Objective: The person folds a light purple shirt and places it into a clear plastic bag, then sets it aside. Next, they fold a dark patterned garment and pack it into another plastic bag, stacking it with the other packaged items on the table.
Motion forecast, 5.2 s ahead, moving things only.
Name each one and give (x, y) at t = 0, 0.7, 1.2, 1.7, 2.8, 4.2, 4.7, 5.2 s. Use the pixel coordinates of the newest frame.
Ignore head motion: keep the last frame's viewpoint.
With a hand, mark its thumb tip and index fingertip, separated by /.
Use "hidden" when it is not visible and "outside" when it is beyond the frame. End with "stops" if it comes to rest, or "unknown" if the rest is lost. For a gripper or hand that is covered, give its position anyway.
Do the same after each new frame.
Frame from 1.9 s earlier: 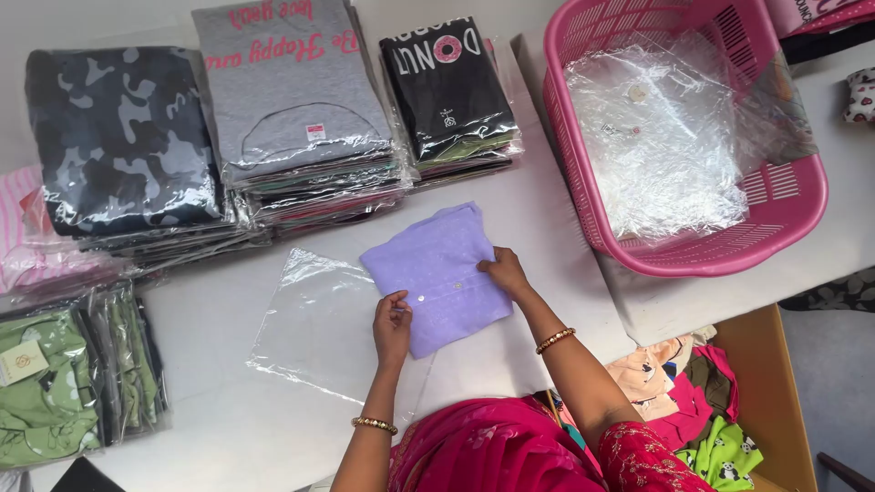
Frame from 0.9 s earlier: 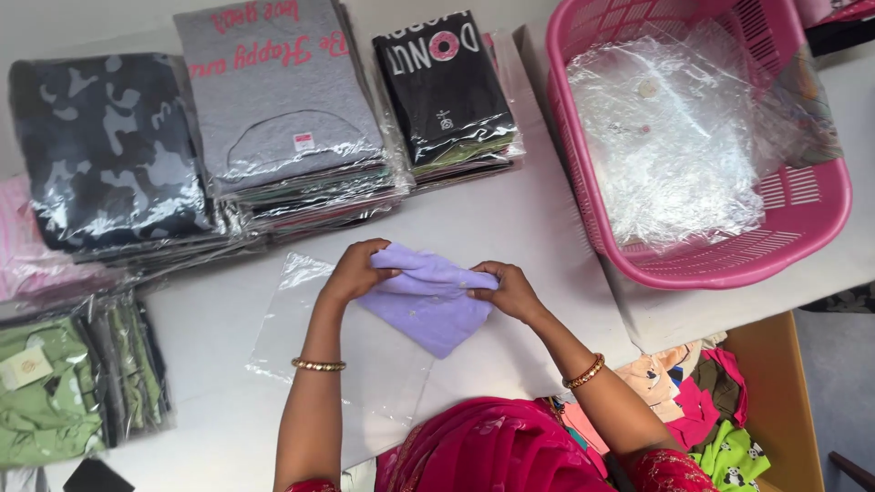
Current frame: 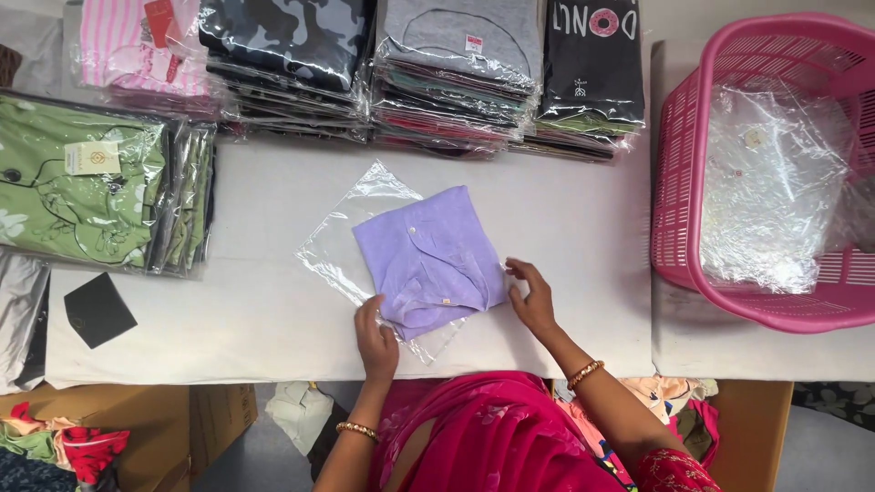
light purple shirt: (429, 262) (425, 264) (429, 267) (435, 255) (503, 247) (471, 312) (447, 262) (440, 264)
clear plastic bag: (366, 249) (366, 249) (366, 249) (366, 249) (390, 261) (399, 256) (423, 251) (410, 248)
left hand: (383, 325)/(381, 297) (405, 302)/(379, 280) (425, 310)/(401, 296) (450, 298)/(423, 272) (420, 310)/(442, 285) (431, 311)/(457, 268) (464, 316)/(499, 283) (452, 310)/(483, 277)
right hand: (512, 286)/(509, 260) (485, 268)/(493, 251) (469, 277)/(473, 265) (445, 281)/(456, 254) (523, 285)/(522, 254) (495, 328)/(477, 295) (483, 304)/(480, 285) (482, 292)/(464, 265)

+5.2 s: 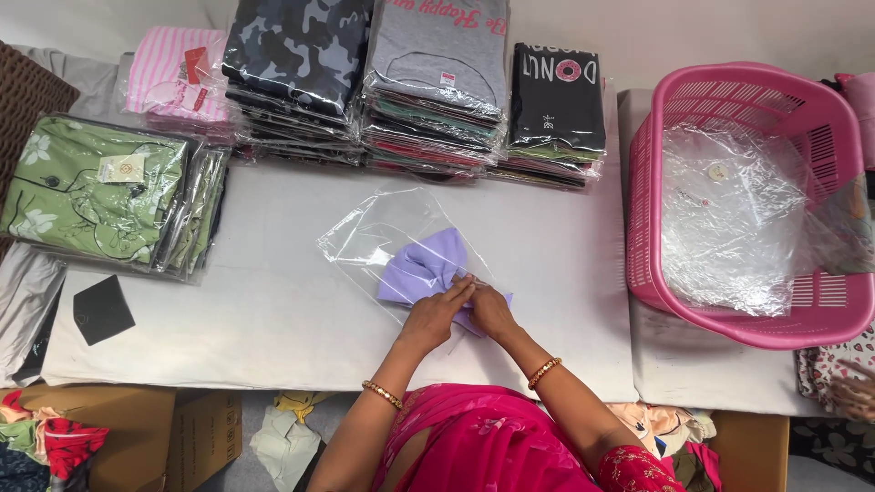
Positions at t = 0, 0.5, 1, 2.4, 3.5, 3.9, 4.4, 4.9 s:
light purple shirt: (432, 276) (445, 289) (443, 289) (442, 288) (421, 264) (413, 259) stops
clear plastic bag: (401, 250) (411, 259) (414, 261) (418, 262) (405, 255) stops
left hand: (440, 317)/(470, 286) (432, 319)/(448, 290) (467, 370)/(473, 354) (441, 360)/(442, 344) (439, 345)/(449, 351) stops
right hand: (472, 307)/(454, 279) (450, 371)/(442, 343) (482, 310)/(477, 288) (470, 362)/(450, 325) (451, 305)/(417, 288) (440, 305)/(419, 293) (435, 289)/(429, 259) (432, 299)/(430, 268)

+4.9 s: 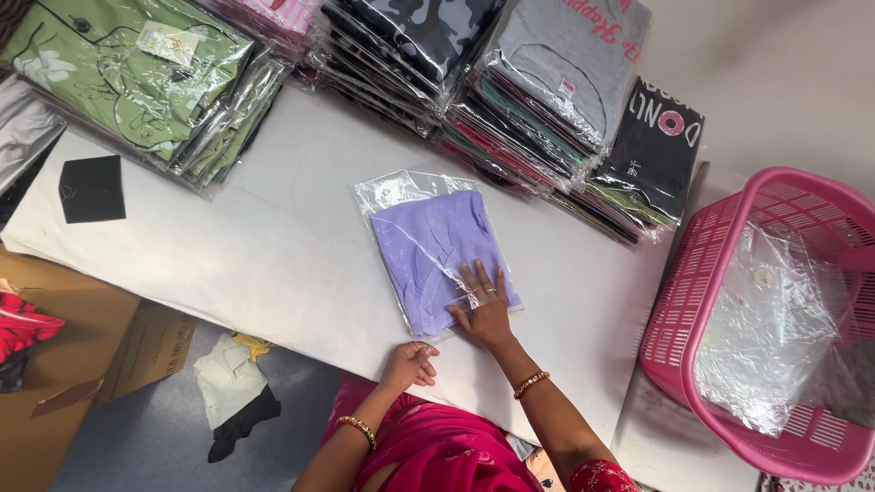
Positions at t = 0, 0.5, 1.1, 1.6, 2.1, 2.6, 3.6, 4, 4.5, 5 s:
light purple shirt: (442, 260) (435, 243) (429, 247) (434, 244) (432, 241) (436, 258) (434, 247) (433, 248) (439, 235) (434, 237)
left hand: (429, 348)/(436, 354) (427, 349)/(434, 357) (425, 353)/(432, 362) (426, 351)/(433, 360) (426, 354)/(433, 363) (426, 372)/(433, 382) (429, 369)/(436, 378) (429, 373)/(437, 382) (432, 366)/(440, 373) (430, 366)/(438, 374)
right hand: (449, 307)/(458, 274) (430, 300)/(433, 259) (439, 245)/(451, 212) (428, 252)/(446, 211) (426, 240)/(429, 195) (426, 233)/(449, 201) (427, 285)/(427, 256) (420, 263)/(434, 223) (416, 309)/(415, 277) (416, 316)/(403, 285)

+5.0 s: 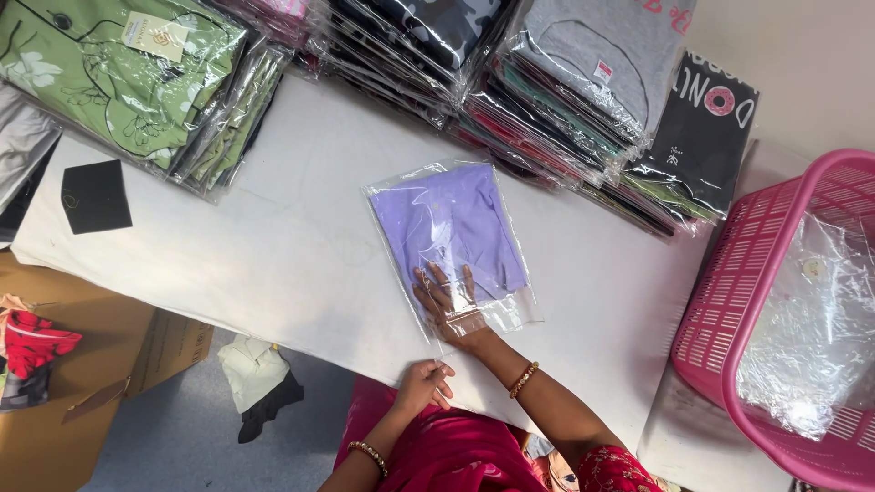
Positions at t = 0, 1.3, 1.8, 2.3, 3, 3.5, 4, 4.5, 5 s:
light purple shirt: (448, 235) (441, 236) (443, 241) (442, 267) (440, 251) (426, 250) (430, 254) (431, 261) (432, 281)
clear plastic bag: (451, 249) (446, 250) (446, 251) (445, 272) (442, 262) (431, 265) (433, 273) (431, 272) (433, 281)
left hand: (444, 367)/(452, 375) (437, 369)/(444, 378) (430, 345)/(424, 354) (427, 373)/(424, 384) (428, 369)/(425, 378) (418, 370)/(417, 380) (385, 337)/(371, 326) (380, 341)/(379, 343) (376, 347)/(371, 354)
right hand: (430, 318)/(416, 286) (449, 266)/(463, 227) (452, 281)/(465, 245) (445, 301)/(453, 270) (419, 316)/(424, 279) (448, 316)/(457, 291) (526, 321)/(531, 313) (504, 324)/(506, 330) (489, 339)/(504, 348)

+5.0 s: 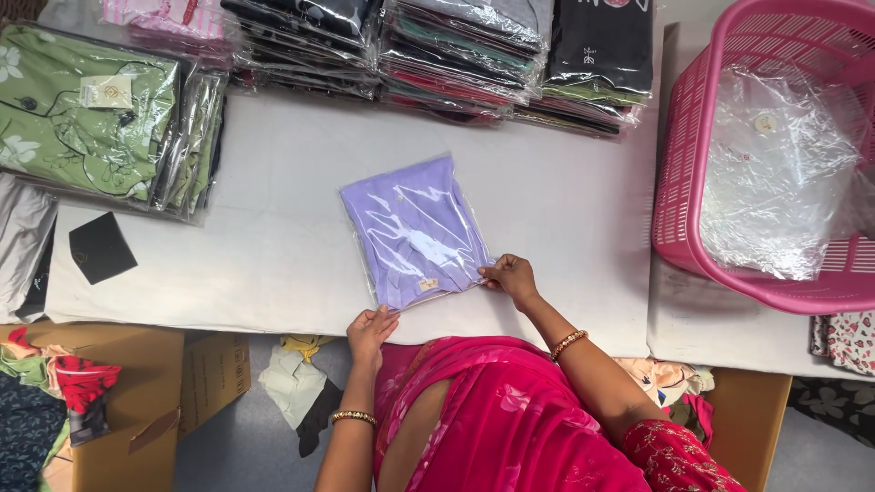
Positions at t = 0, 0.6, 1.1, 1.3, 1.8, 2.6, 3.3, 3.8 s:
light purple shirt: (414, 232) (421, 240) (393, 236) (351, 205) (354, 205) (375, 225) (418, 229) (339, 214)
clear plastic bag: (416, 232) (421, 239) (394, 236) (352, 205) (356, 206) (375, 225) (418, 229) (339, 214)
left hand: (384, 306)/(382, 314) (392, 289)/(379, 289) (372, 293)/(369, 273) (332, 271)/(321, 243) (335, 273)/(318, 248) (338, 290)/(340, 298) (389, 275)/(377, 268) (319, 273)/(309, 252)
right hand: (481, 267)/(496, 272) (474, 263)/(485, 255) (446, 250)/(443, 232) (412, 215)/(408, 196) (412, 230)/(413, 214) (436, 255)/(440, 252) (465, 258)/(468, 254) (392, 204)/(386, 189)

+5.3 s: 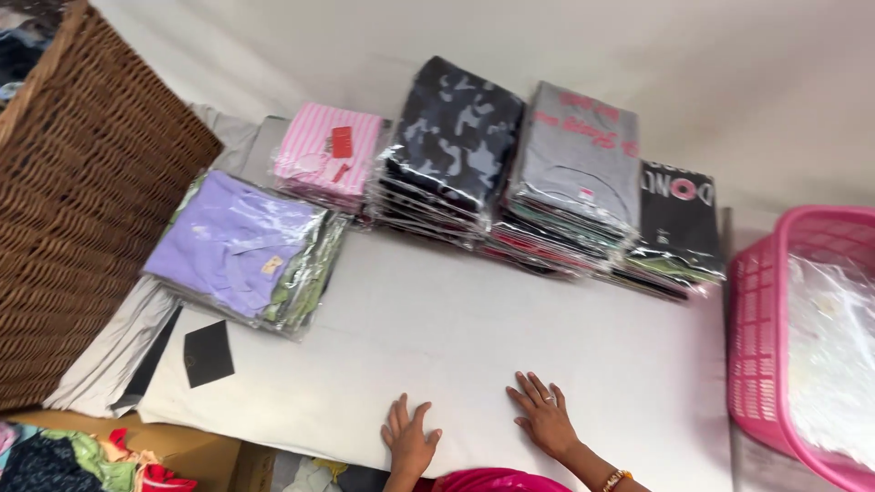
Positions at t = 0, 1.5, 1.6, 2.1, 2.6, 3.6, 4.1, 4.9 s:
dark navy patterned garment: (48, 465) (48, 465) (48, 465) (48, 465) outside (488, 320) (489, 317) (505, 337)
left hand: (438, 433)/(424, 404) (451, 491)/(448, 479) (441, 490)/(438, 477) (201, 462)/(199, 452) (124, 451)/(104, 473) (472, 463)/(473, 429) (410, 386)/(406, 367) (376, 327)/(377, 316)
right hand: (516, 420)/(509, 388) (785, 363)/(821, 349) (732, 372)/(755, 354) (467, 454)/(450, 395) (475, 442)/(454, 375) (572, 370)/(573, 348) (579, 367)/(572, 346) (645, 382)/(643, 376)

